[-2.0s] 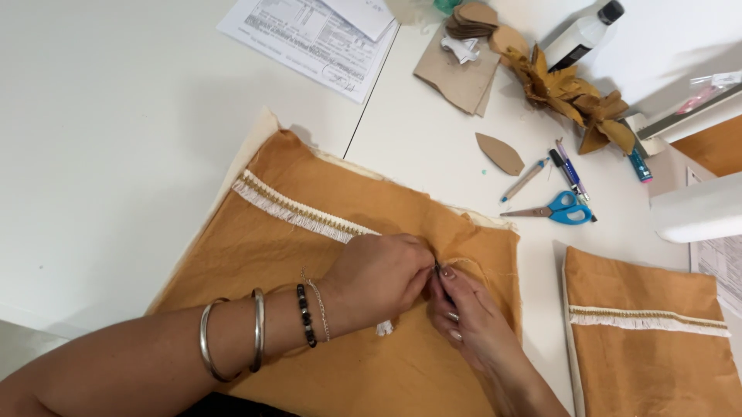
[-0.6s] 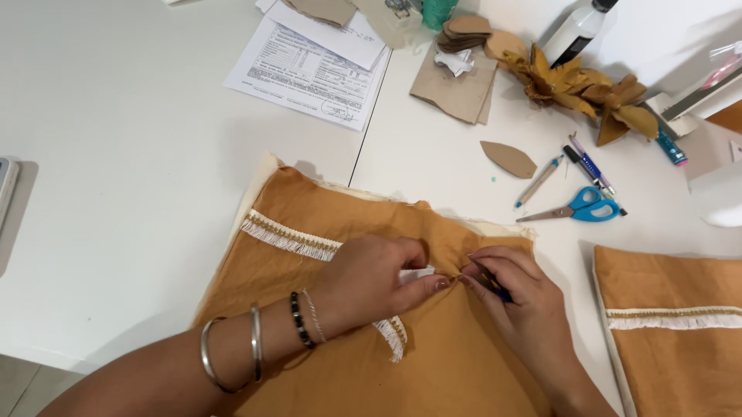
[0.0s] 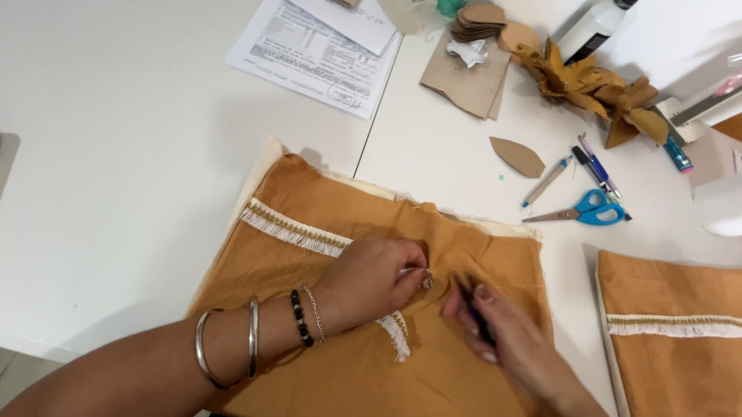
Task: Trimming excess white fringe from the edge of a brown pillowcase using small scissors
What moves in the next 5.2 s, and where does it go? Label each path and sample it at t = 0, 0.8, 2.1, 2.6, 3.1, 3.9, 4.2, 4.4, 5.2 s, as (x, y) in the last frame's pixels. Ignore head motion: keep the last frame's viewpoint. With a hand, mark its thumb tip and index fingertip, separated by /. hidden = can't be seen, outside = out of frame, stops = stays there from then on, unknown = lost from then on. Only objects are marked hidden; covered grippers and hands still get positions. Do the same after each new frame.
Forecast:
small dark thread snips: (475, 310) (449, 308) (484, 291) (485, 296) (459, 314) (449, 307) (446, 304) (448, 304) (494, 289)
white and gold fringe trim: (377, 257) (365, 254) (376, 260) (384, 258) (372, 259) (361, 255) (364, 256) (367, 257) (378, 259)
left hand: (423, 273)/(422, 274) (419, 275)/(417, 293) (425, 281)/(431, 282) (438, 281)/(416, 281) (416, 283)/(418, 291) (420, 286)/(422, 309) (427, 291)/(409, 306) (421, 297)/(411, 309) (419, 283)/(417, 285)
right hand: (478, 286)/(448, 314) (452, 285)/(440, 322) (453, 281)/(451, 272) (460, 285)/(460, 271) (465, 295)/(434, 322) (452, 294)/(437, 322) (448, 290)/(453, 328) (450, 284)/(448, 322) (465, 282)/(467, 267)

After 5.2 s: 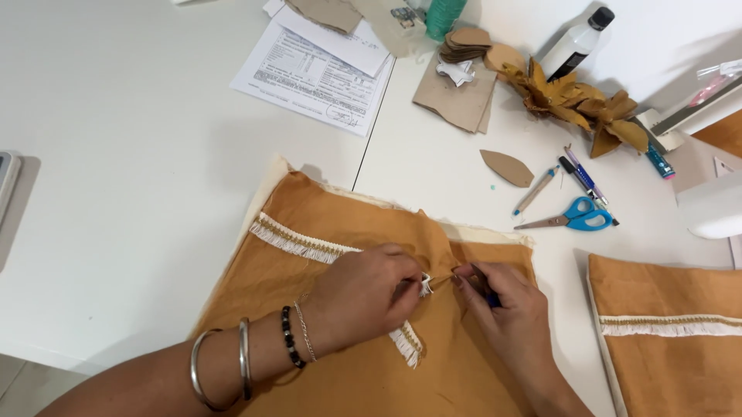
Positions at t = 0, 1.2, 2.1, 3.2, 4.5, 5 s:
small dark thread snips: (487, 290) (442, 304) (446, 304) (456, 298) (466, 281) (442, 304)
white and gold fringe trim: (377, 264) (361, 260) (370, 262) (376, 263) (376, 272) (369, 272)
left hand: (416, 285)/(414, 287) (410, 285)/(416, 312) (412, 301)/(408, 304) (423, 287)/(409, 299) (418, 281)/(416, 281) (415, 273)/(410, 283)
right hand: (460, 284)/(461, 270) (449, 291)/(428, 317) (442, 285)/(449, 322) (449, 275)/(457, 312) (448, 279)/(451, 253) (447, 288)/(422, 314)

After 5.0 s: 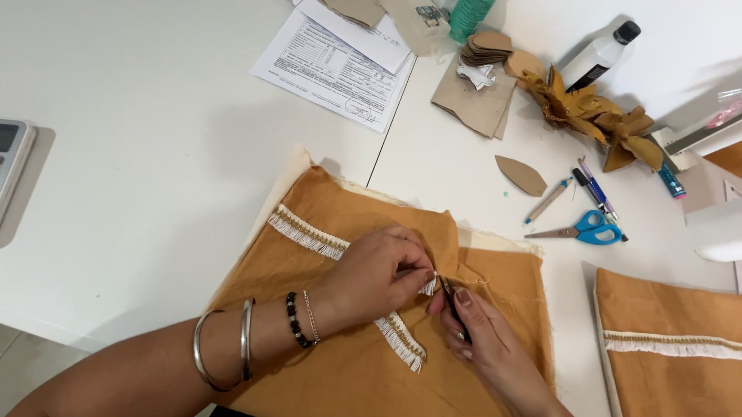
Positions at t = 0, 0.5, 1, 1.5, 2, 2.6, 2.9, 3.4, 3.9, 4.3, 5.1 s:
small dark thread snips: (453, 307) (453, 306) (453, 305) (451, 299) (452, 302) (485, 286) (484, 296) (534, 302) (530, 277) (470, 299) (468, 296)
brown pillowcase with loose fringe: (383, 315) (382, 316) (383, 316) (384, 315) (381, 315) (386, 320) (391, 327) (392, 335) (417, 323) (413, 320) (411, 316)
white and gold fringe trim: (383, 269) (382, 270) (383, 270) (383, 269) (386, 271) (402, 281) (388, 284) (374, 283) (406, 274) (405, 270) (402, 268)
left hand: (429, 274)/(423, 284) (430, 276)/(428, 284) (428, 276)/(430, 284) (433, 278)/(434, 284) (432, 285)/(427, 295) (415, 277)/(417, 282) (445, 287)/(417, 281) (423, 284)/(407, 289) (447, 276)/(442, 275) (437, 273)/(438, 285) (439, 272)/(436, 284)
right hand: (460, 292)/(432, 315) (457, 292)/(432, 316) (457, 291)/(432, 315) (455, 290)/(440, 317) (454, 283)/(453, 319) (463, 283)/(465, 267) (460, 291)/(465, 274) (520, 302)/(527, 298) (541, 249)/(507, 267) (476, 282)/(460, 310) (475, 283)/(460, 310)

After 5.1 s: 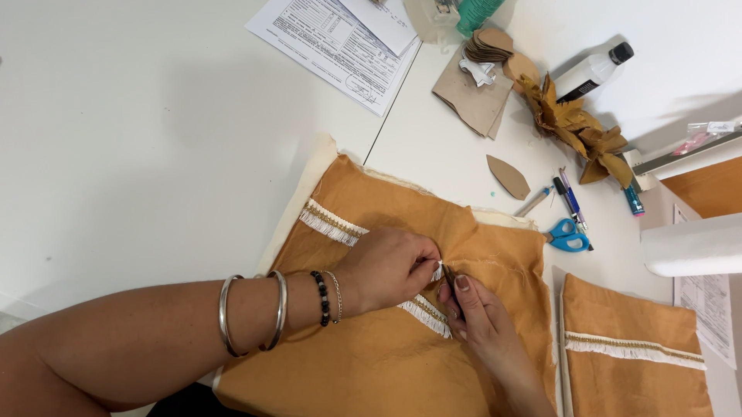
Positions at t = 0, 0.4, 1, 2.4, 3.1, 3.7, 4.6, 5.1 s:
small dark thread snips: (453, 291) (454, 290) (455, 286) (459, 302) (454, 291) (455, 289) (496, 276) (475, 306)
brown pillowcase with loose fringe: (397, 307) (396, 308) (395, 306) (399, 309) (400, 311) (399, 310) (409, 315) (412, 315)
white and gold fringe trim: (392, 257) (394, 259) (389, 251) (397, 259) (398, 260) (400, 262) (417, 265) (405, 261)
left hand: (429, 265)/(424, 277) (435, 267)/(425, 280) (430, 277)/(423, 287) (428, 263)/(424, 276) (436, 265)/(433, 293) (436, 268)/(423, 283) (437, 264)/(433, 267) (425, 255)/(416, 260)
right hand: (462, 279)/(443, 304) (460, 275)/(449, 303) (459, 268)/(456, 300) (466, 285)/(431, 303) (463, 277)/(436, 301) (461, 277)/(452, 307) (473, 269)/(477, 263) (451, 295)/(448, 277)

